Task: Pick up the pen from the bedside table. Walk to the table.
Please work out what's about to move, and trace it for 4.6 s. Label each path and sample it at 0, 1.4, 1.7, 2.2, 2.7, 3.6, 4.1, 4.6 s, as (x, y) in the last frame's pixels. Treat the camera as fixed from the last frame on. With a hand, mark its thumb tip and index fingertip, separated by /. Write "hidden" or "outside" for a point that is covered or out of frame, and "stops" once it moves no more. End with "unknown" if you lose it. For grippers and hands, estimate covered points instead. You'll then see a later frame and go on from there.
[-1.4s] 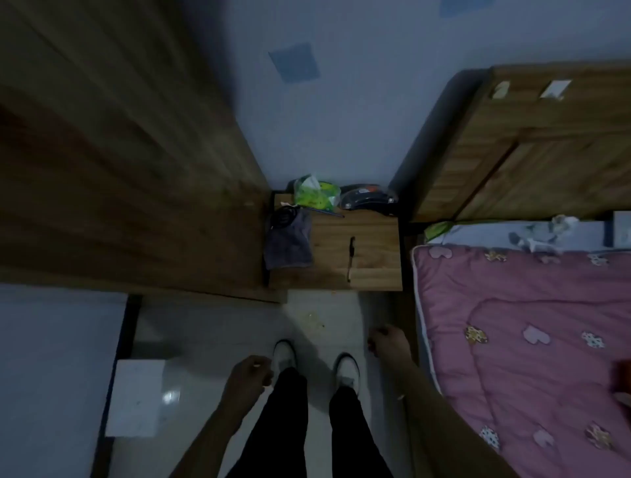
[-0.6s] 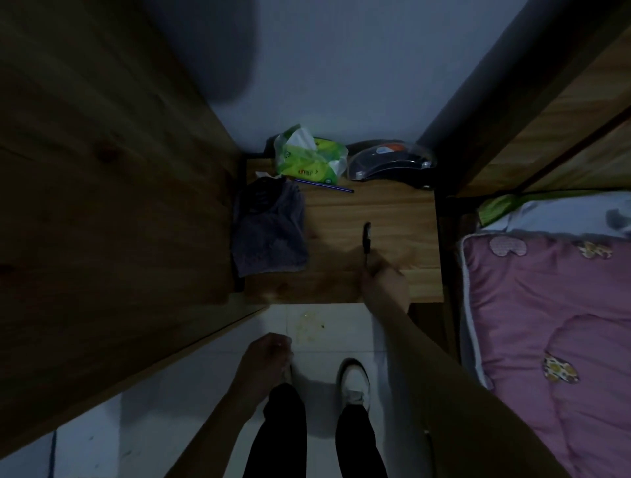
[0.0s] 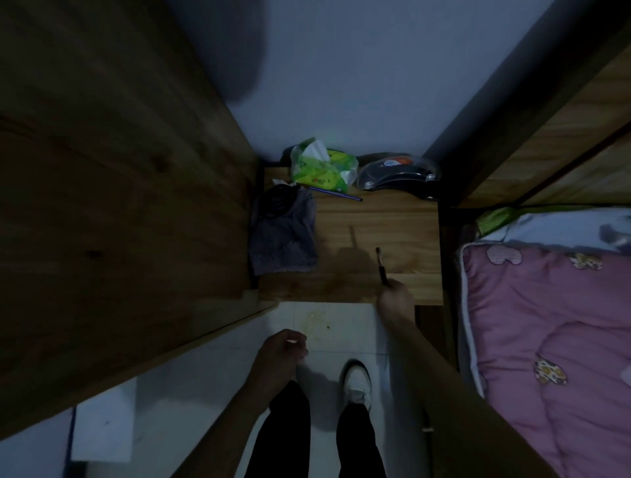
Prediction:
black pen: (383, 272) outside outside outside outside hidden hidden hidden
left hand: (301, 347)/(306, 345) outside outside outside outside outside outside unknown
right hand: (383, 287)/(375, 292) outside outside outside outside outside outside unknown

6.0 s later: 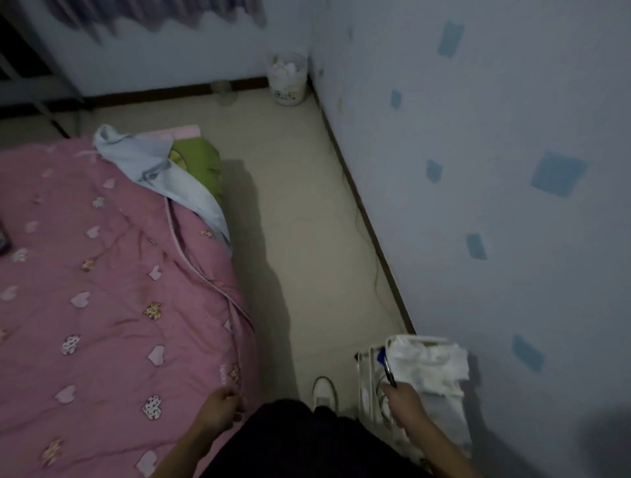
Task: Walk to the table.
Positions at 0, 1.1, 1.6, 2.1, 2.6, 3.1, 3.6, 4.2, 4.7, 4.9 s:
black pen: (389, 373) (364, 175) (323, 104) (277, 63) (267, 42) (216, 11) outside outside outside outside
left hand: (236, 403)/(243, 406) (261, 163)/(266, 162) (240, 130)/(244, 129) (222, 100)/(225, 98) (194, 50)/(196, 48) (168, 40)/(171, 40) (136, 39)/(139, 38) (75, 15)/(78, 15) (46, 10)/(50, 12) (40, 14)/(44, 16)
right hand: (384, 387)/(388, 401) (361, 184)/(362, 185) (323, 112)/(326, 110) (279, 69)/(281, 66) (268, 49)/(269, 46) (219, 16)/(221, 12) (150, 1)/outside outside outside outside

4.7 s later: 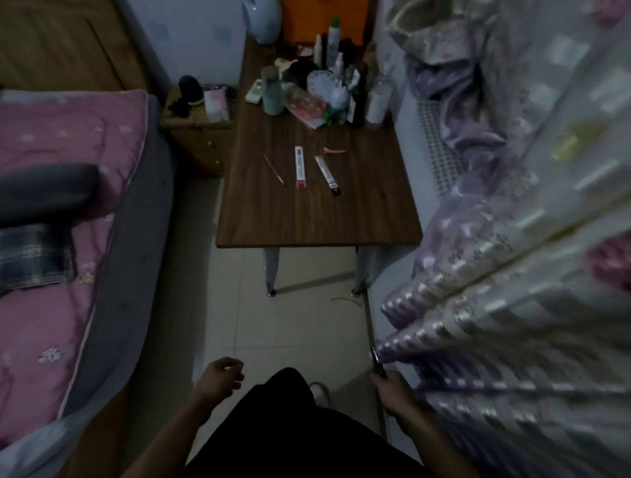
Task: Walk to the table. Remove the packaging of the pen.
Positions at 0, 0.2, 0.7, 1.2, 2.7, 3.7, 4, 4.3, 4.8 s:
black pen: (379, 366) (354, 315) (337, 253) (322, 194) (307, 188) (255, 192) (258, 199) (261, 200) (270, 203)
black pen cap: hidden hidden hidden hidden hidden (326, 184) (316, 198) (317, 203) hidden
left hand: (239, 366)/(244, 371) (226, 355)/(231, 360) (228, 254)/(231, 259) (250, 192)/(254, 195) (303, 189)/(300, 198) (253, 193)/(247, 206) (263, 200)/(254, 214) (264, 198)/(259, 213) (274, 199)/(268, 213)
right hand: (374, 380)/(371, 384) (349, 329)/(351, 338) (329, 263)/(328, 271) (315, 197)/(308, 209) (310, 176)/(310, 185) (314, 186)/(316, 187) (307, 202)/(309, 202) (310, 210)/(312, 206) (290, 179)/(292, 183)

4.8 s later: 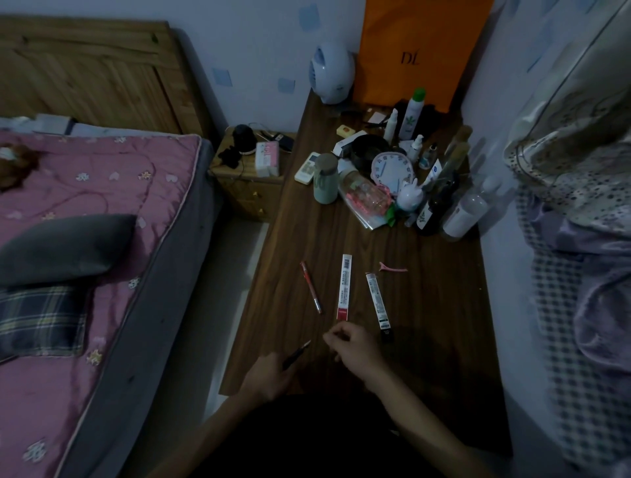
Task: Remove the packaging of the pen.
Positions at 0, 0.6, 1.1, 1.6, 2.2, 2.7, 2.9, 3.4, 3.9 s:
black pen: (293, 358) (301, 359) (304, 361) (304, 365) (302, 369) (303, 360) stops
left hand: (298, 358)/(289, 369) (311, 357)/(306, 362) (314, 360)/(299, 377) (315, 365)/(296, 382) (309, 374)/(302, 384) (311, 363)/(286, 378) (313, 361)/(289, 379) (314, 362)/(299, 383) (310, 360)/(292, 376)
right hand: (324, 335)/(326, 339) (308, 339)/(323, 359) (310, 335)/(324, 362) (312, 343)/(327, 365) (313, 359)/(312, 367) (315, 340)/(323, 356) (313, 340)/(325, 358) (318, 353)/(316, 349) (311, 341)/(319, 354)

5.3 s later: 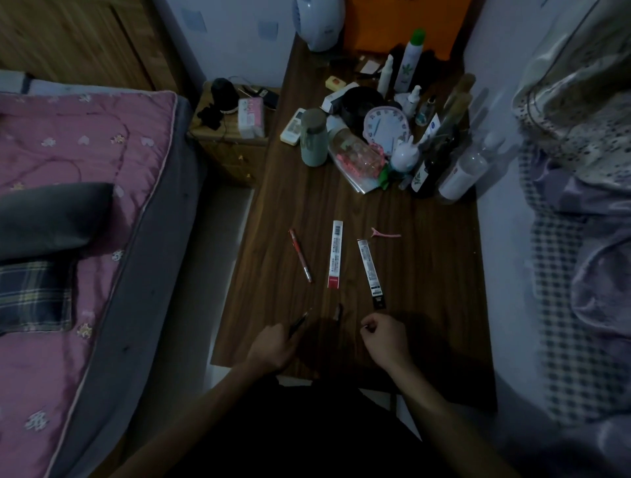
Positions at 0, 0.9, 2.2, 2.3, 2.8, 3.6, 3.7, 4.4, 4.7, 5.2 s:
black pen: (295, 327) (307, 337) (317, 327) (318, 325) (321, 327) (313, 328) (313, 326) (303, 320) (301, 331) (301, 344)
thin pen refill: hidden hidden hidden hidden (353, 304) (395, 317) (394, 318) (383, 322) (383, 320) (392, 367)
left hand: (305, 326)/(293, 345) (317, 335)/(314, 350) (329, 327)/(322, 342) (329, 327)/(320, 343) (332, 327)/(322, 340) (326, 326)/(323, 343) (325, 325)/(325, 340) (315, 314)/(304, 331) (312, 315)/(299, 324) (306, 305)/(303, 312)
right hand: (361, 330)/(358, 326) (358, 331)/(360, 328) (327, 320)/(323, 317) (333, 311)/(330, 310) (374, 282)/(363, 281) (391, 315)/(392, 316) (389, 315)/(392, 320) (379, 321)/(384, 324) (380, 321)/(386, 323) (374, 288)/(385, 288)

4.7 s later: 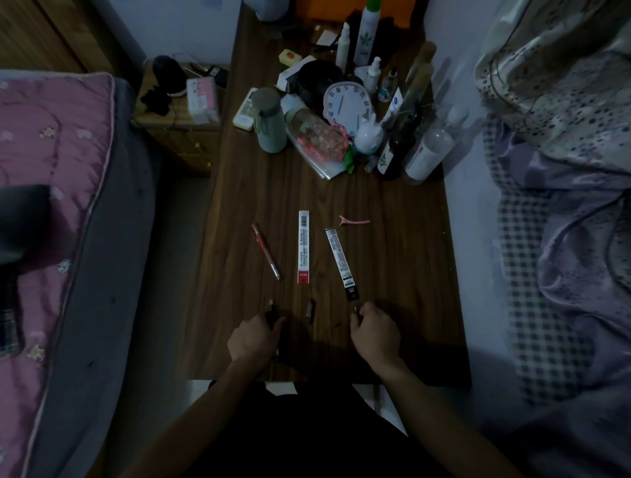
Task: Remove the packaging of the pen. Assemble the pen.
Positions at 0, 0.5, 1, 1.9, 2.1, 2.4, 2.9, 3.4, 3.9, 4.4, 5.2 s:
black pen: (274, 330) (275, 345) stops
thin pen refill: (357, 311) (369, 359) hidden hidden hidden hidden hidden hidden hidden hidden hidden
black and white refill packet: (342, 264) (341, 259) (344, 254) (307, 299) (302, 300) (305, 299) (278, 327) (311, 299) (310, 311) (308, 321) (307, 317)
left hand: (283, 315)/(271, 325) (275, 306)/(273, 313) (282, 304)/(281, 311) (289, 269)/(296, 270) (278, 271)/(288, 268) (280, 260)/(297, 263) (272, 250)/(293, 269) (316, 285)/(325, 309) (318, 314)/(321, 307) (314, 315)/(309, 318) (308, 314)/(306, 312)
right hand: (354, 313)/(360, 314) (346, 280)/(357, 278) (345, 274)/(350, 279) (319, 321)/(317, 328) (321, 326)/(323, 326) (330, 319)/(328, 326) (312, 328)/(314, 326) (331, 293)/(318, 281) (328, 300)/(321, 293) (326, 310)/(318, 305) (356, 300)/(353, 297)

